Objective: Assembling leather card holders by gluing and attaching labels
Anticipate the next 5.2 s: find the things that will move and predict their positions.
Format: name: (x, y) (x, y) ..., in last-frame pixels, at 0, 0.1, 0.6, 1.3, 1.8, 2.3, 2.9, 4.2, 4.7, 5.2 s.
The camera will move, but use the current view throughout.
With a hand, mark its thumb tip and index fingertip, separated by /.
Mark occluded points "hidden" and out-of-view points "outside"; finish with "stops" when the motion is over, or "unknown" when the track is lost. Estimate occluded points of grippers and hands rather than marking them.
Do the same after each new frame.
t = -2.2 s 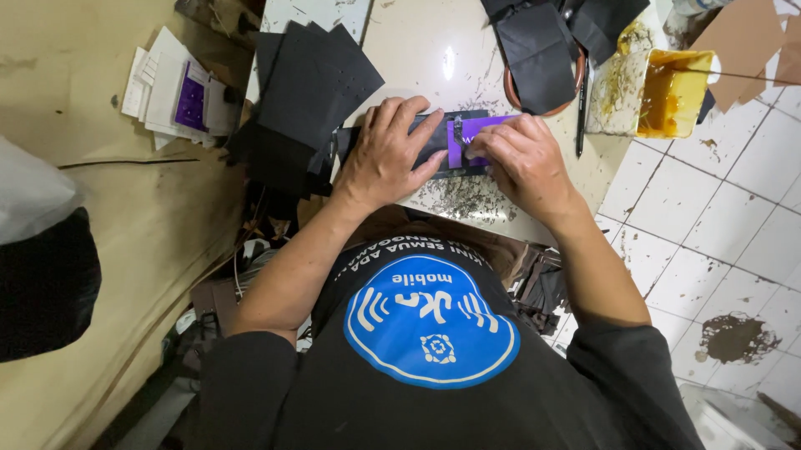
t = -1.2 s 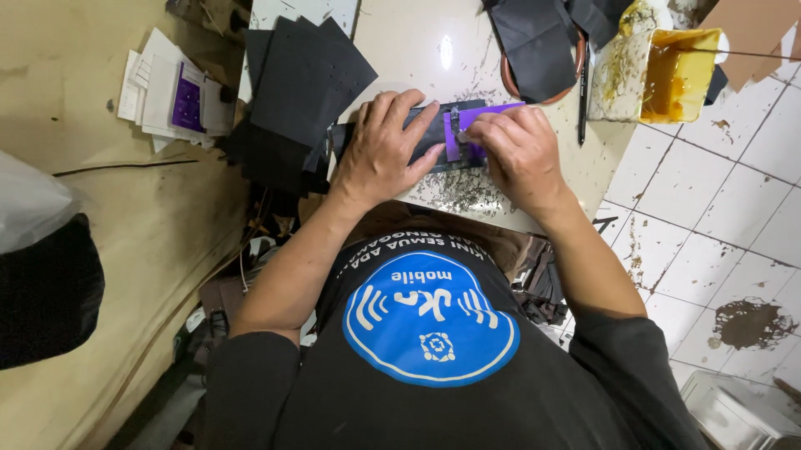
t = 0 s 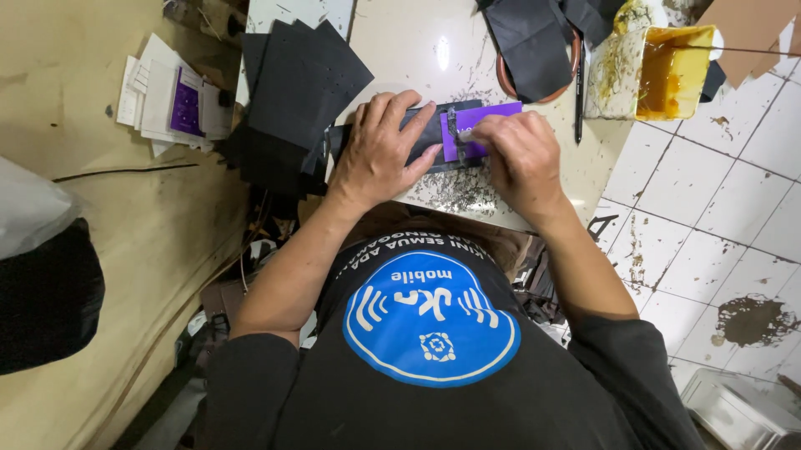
purple Roove card: (478, 124) (477, 122) (462, 131) (481, 128) (481, 130) (460, 97) (445, 80) stops
black leather card holder panel: (425, 135) (424, 135) (425, 136) (426, 135) (426, 137) (427, 162) (445, 168) (444, 171) (438, 176) (433, 184)
small white glue applicator: (467, 136) (466, 139) hidden hidden (514, 155) (694, 119) (667, 81) (479, 174) (448, 145) (427, 151)
left hand: (435, 147)/(433, 107) (435, 147)/(432, 107) (434, 147)/(434, 107) (436, 146)/(432, 101) (436, 147)/(432, 88) (411, 133)/(403, 127) (420, 163)/(398, 126) (417, 122)/(421, 68) stops
right hand: (480, 137)/(473, 135) (477, 138)/(472, 136) (466, 105)/(459, 104) (474, 158)/(469, 156) (534, 156)/(522, 155) (708, 125)/(725, 117) (690, 74)/(693, 56) (485, 167)/(478, 156) (453, 147)/(448, 135) (428, 152)/(422, 140)

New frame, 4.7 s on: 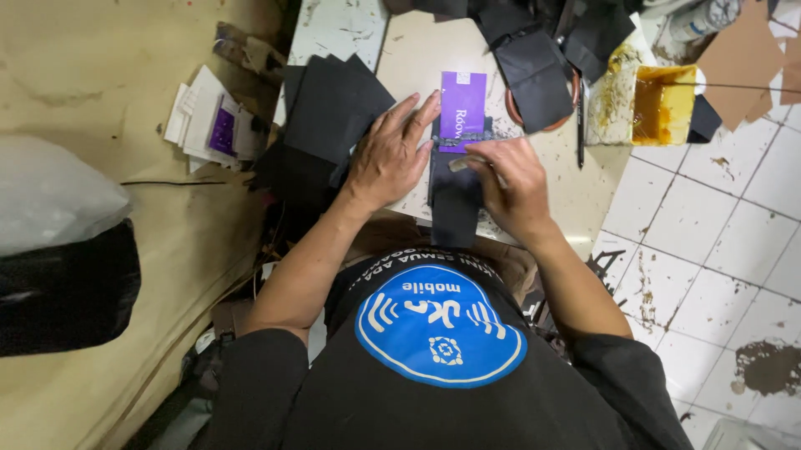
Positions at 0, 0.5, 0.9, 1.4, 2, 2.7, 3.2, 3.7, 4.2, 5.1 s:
small white glue applicator: (464, 162) (444, 169) (484, 191) (574, 160) (571, 163) stops
black rectangular lining piece: (536, 80) (536, 80) (536, 80) (536, 80) (547, 88) (480, 224) (456, 182) (457, 171) (455, 169) (450, 168)
left hand: (430, 142)/(438, 96) (431, 144)/(438, 96) (431, 144)/(438, 97) (461, 117)/(469, 83) (536, 114)/(537, 109) (449, 196)/(463, 202) (438, 171)/(431, 179) (442, 154)/(432, 164) stops
right hand: (470, 162)/(466, 151) (446, 168)/(441, 158) (496, 190)/(495, 179) (580, 171)/(594, 181) (577, 169)/(589, 176) (507, 205)/(528, 208) (475, 171)/(478, 162) (476, 154)/(474, 137) (474, 155)/(473, 133) (458, 153)/(461, 127)

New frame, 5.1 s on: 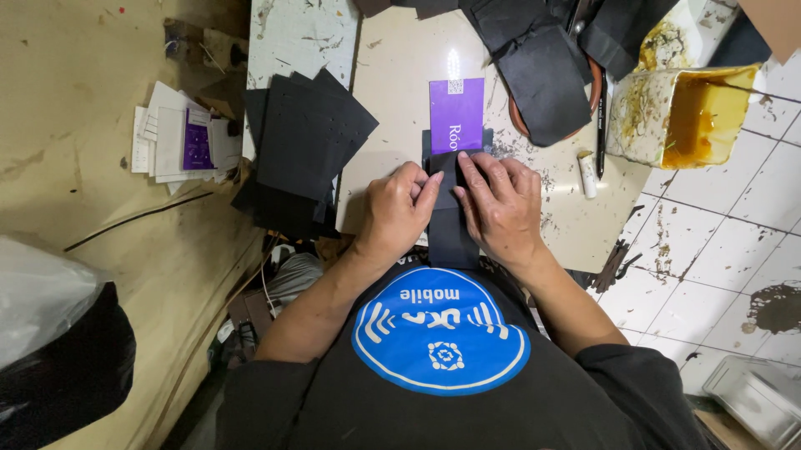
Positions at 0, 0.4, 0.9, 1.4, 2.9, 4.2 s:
black leather card holder panel: (451, 233) (451, 233) (470, 234) (467, 234) (447, 238) (463, 237)
black rectangular lining piece: (448, 200) (456, 198) (471, 200) (468, 198) (447, 223) (464, 218)
left hand: (437, 178)/(423, 187) (424, 178)/(410, 180) (476, 205)/(472, 180) (467, 205)/(459, 178) (382, 195)/(373, 183) (457, 192)/(431, 153)
right hand: (456, 185)/(459, 156) (518, 173)/(518, 147) (494, 186)/(484, 162) (481, 187)/(477, 158) (365, 144)/(366, 62) (503, 223)/(504, 185)

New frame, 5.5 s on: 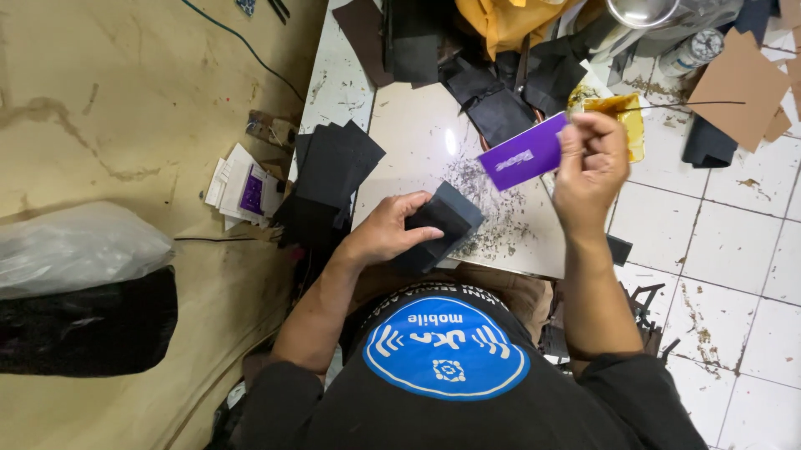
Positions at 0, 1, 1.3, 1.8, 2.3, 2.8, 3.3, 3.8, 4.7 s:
purple Roove card: (526, 151) (490, 155) (490, 155) (490, 155) (483, 153) (474, 152) (478, 158) (500, 160) (482, 184)
black leather card holder panel: (438, 228) (445, 229) (445, 222) (428, 184) (413, 62) stops
black leather card holder panel: hidden hidden hidden (330, 163) (330, 163) (330, 163) (332, 154) (423, 208) (422, 216)
left hand: (446, 234)/(449, 210) (453, 231)/(461, 212) (455, 223)/(460, 209) (435, 150)/(424, 135) (452, 140)/(441, 112) (378, 181)/(361, 161) (346, 176)/(329, 165) (414, 186)/(424, 170) (424, 187)/(443, 167)
right hand: (567, 127)/(574, 117) (474, 203)/(485, 163) (473, 197)/(482, 162) (490, 181)/(487, 163) (487, 181)/(485, 165) (479, 182)/(480, 167) (476, 174)/(511, 132) (529, 161)/(537, 143) (515, 176)/(512, 164)

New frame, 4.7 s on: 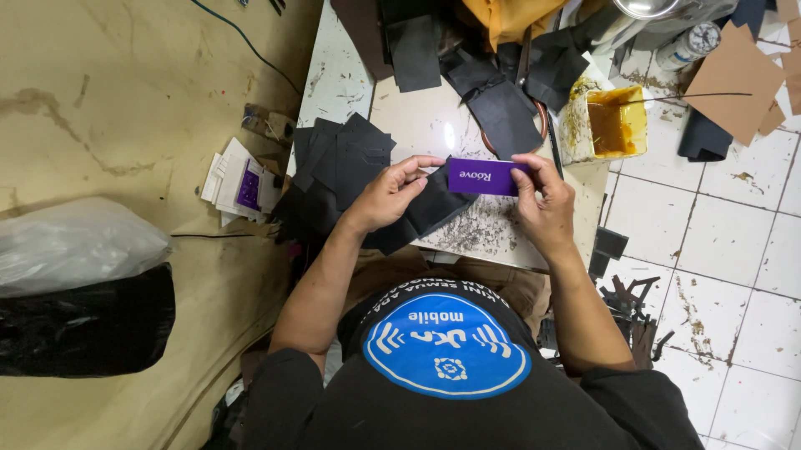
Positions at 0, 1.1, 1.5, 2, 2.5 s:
left hand: (426, 181)/(445, 160) (435, 192)/(442, 170) (437, 193)/(443, 171) (436, 193)/(442, 182) (435, 193)/(441, 182)

